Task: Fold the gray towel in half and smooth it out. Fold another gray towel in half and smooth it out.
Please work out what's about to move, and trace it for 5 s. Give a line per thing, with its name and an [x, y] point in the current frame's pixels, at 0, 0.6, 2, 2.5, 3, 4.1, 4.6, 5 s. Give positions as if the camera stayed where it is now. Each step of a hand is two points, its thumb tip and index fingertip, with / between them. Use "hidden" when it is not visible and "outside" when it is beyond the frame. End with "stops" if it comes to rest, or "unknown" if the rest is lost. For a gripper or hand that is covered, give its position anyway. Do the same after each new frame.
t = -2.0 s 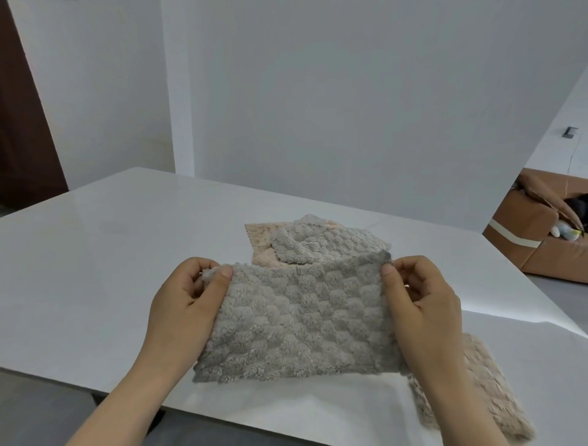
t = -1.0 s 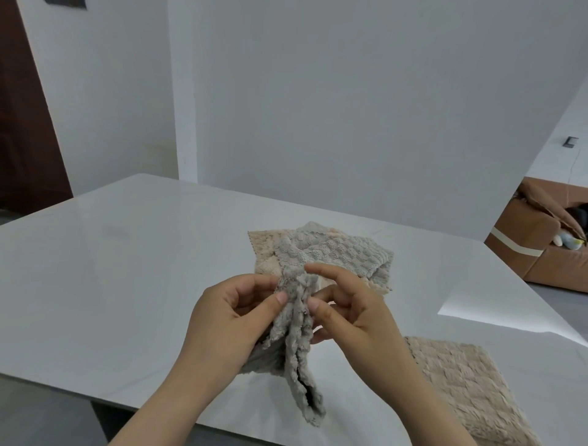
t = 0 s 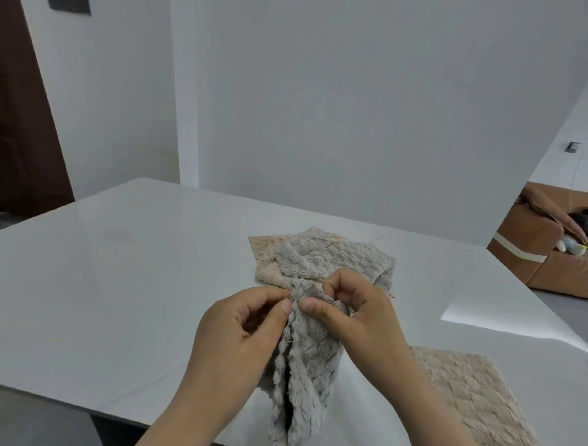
gray textured towel: [303, 359] [293, 356] [217, 310] [116, 305] [90, 301] [106, 301] stops
left hand: [291, 302]/[304, 303] [281, 306]/[288, 296] [178, 257]/[180, 247] [90, 285]/[94, 260] [69, 280]/[80, 264] [115, 268]/[126, 261] [252, 267]/[260, 264] [300, 274]/[302, 261]
right hand: [298, 301]/[330, 307] [312, 300]/[312, 296] [246, 278]/[252, 297] [159, 277]/[173, 301] [119, 283]/[130, 293] [197, 293]/[196, 297] [298, 283]/[296, 285] [339, 277]/[336, 273]

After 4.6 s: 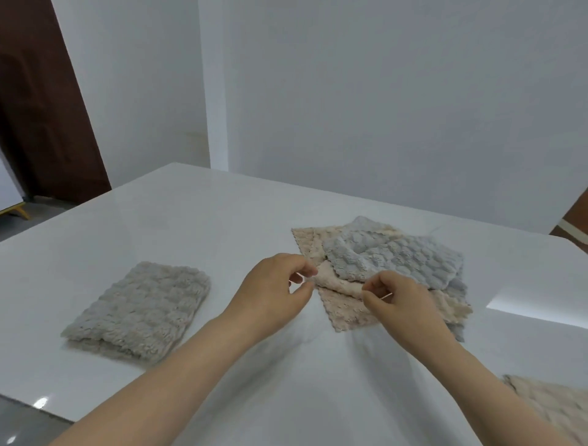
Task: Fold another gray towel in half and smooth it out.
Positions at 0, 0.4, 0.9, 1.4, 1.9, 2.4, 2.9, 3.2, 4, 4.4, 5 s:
gray textured towel: [393, 258] [393, 258] [395, 258] [394, 247] [438, 250] [422, 389] [392, 438] outside [379, 409] [375, 388] [420, 332]
left hand: [311, 276]/[320, 272] [362, 280]/[363, 264] [355, 265]/[358, 262] [382, 235]/[386, 234] [466, 176]/[467, 183] [482, 268]/[478, 276] [417, 352]/[416, 342] [428, 356]/[446, 350] [353, 335]/[346, 333] [311, 304]/[315, 302] [325, 200]/[329, 212]
right hand: [365, 293]/[363, 296] [411, 284]/[406, 279] [405, 275]/[398, 267] [442, 238]/[433, 236] [542, 177]/[524, 175] [533, 288]/[520, 307] [453, 388]/[451, 367] [433, 381]/[430, 361] [494, 350]/[487, 343] [538, 359]/[534, 369] outside

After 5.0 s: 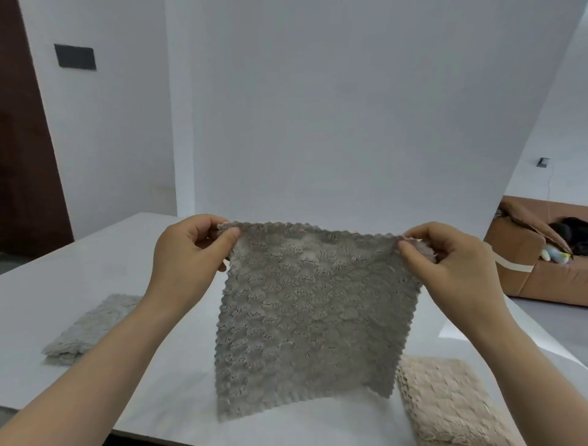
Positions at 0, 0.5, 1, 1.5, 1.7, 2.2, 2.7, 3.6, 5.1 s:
gray textured towel: [314, 315] [307, 332] [312, 336] [318, 345] [313, 349] [302, 356] [292, 360] [290, 364] [294, 299]
left hand: [237, 228]/[238, 235] [251, 239]/[247, 252] [242, 262]/[244, 274] [280, 261]/[284, 273] [283, 281]/[289, 286] [293, 307]/[292, 299] [289, 303]/[292, 299] [287, 302]/[290, 306] [246, 209]/[255, 213]
right hand: [398, 243]/[401, 248] [383, 259]/[382, 255] [380, 280]/[370, 275] [368, 284]/[354, 282] [352, 304]/[339, 285] [315, 310]/[329, 318] [296, 298]/[305, 304] [289, 304]/[301, 310] [345, 227]/[346, 232]

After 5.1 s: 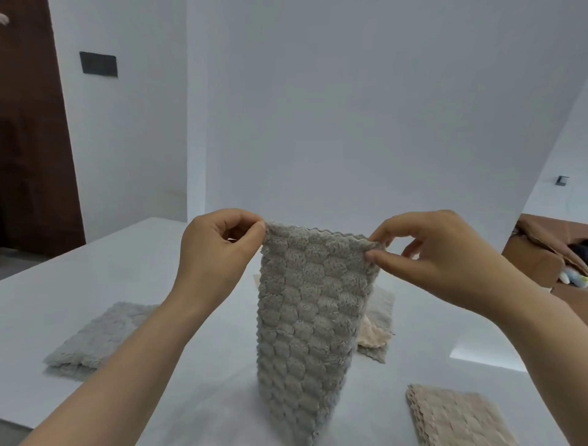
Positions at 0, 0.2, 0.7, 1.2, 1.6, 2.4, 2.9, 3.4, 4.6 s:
gray textured towel: [308, 326] [320, 300] [304, 318] [287, 348] [317, 372] [322, 398] [319, 395] [347, 359] [329, 341]
left hand: [260, 225]/[270, 230] [260, 205]/[271, 211] [262, 201]/[270, 210] [308, 251]/[312, 264] [301, 323]/[301, 307] [315, 381]/[313, 380] [295, 381]/[298, 392] [291, 399]/[298, 399] [231, 337]/[229, 329]
right hand: [367, 251]/[367, 256] [371, 232]/[378, 230] [376, 242]/[373, 228] [319, 292]/[320, 287] [341, 313]/[347, 323] [354, 334]/[353, 344] [365, 318]/[366, 337] [400, 284]/[392, 295] [428, 296]/[417, 311]

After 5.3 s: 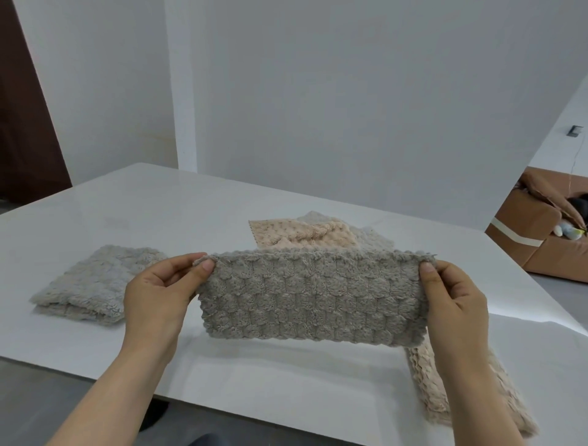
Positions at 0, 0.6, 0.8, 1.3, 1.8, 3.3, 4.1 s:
gray textured towel: [314, 296] [307, 315] [304, 321] [309, 325] [300, 339] [299, 352] [282, 345]
left hand: [210, 263]/[205, 254] [208, 257]/[209, 259] [214, 270]/[212, 270] [252, 264]/[249, 268] [299, 301]/[289, 277] [289, 305]/[304, 295] [270, 293]/[274, 284]
right hand: [424, 262]/[413, 269] [415, 270]/[402, 281] [400, 278]/[393, 291] [366, 280]/[366, 287] [317, 298]/[325, 293] [307, 290]/[314, 291] [315, 301]/[323, 302]

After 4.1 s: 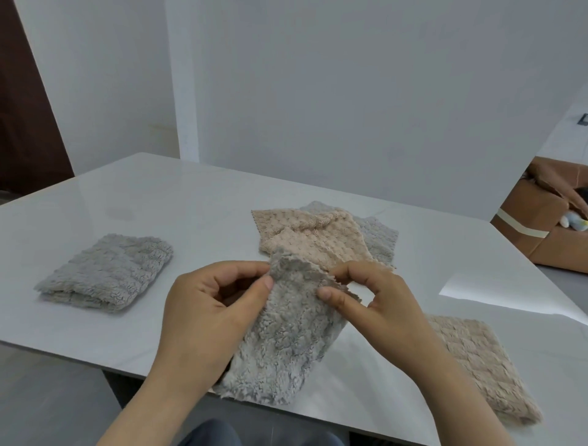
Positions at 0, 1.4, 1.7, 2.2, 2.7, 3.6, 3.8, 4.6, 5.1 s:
gray textured towel: [285, 331] [255, 300] [252, 302] [228, 316] [156, 311] [96, 174] [98, 173] [108, 183] [108, 176]
left hand: [273, 279]/[276, 270] [211, 263]/[198, 254] [215, 278]/[216, 253] [198, 310]/[194, 261] [124, 311]/[124, 286] [68, 164]/[75, 160] [67, 162]/[75, 159] [81, 172]/[81, 173] [76, 171]/[72, 168]
right hand: [318, 288]/[326, 289] [289, 280]/[286, 290] [288, 278]/[285, 292] [271, 281]/[272, 295] [217, 284]/[231, 259] [116, 177]/[121, 165] [109, 176]/[117, 164] [113, 185]/[122, 178] [118, 186]/[130, 175]

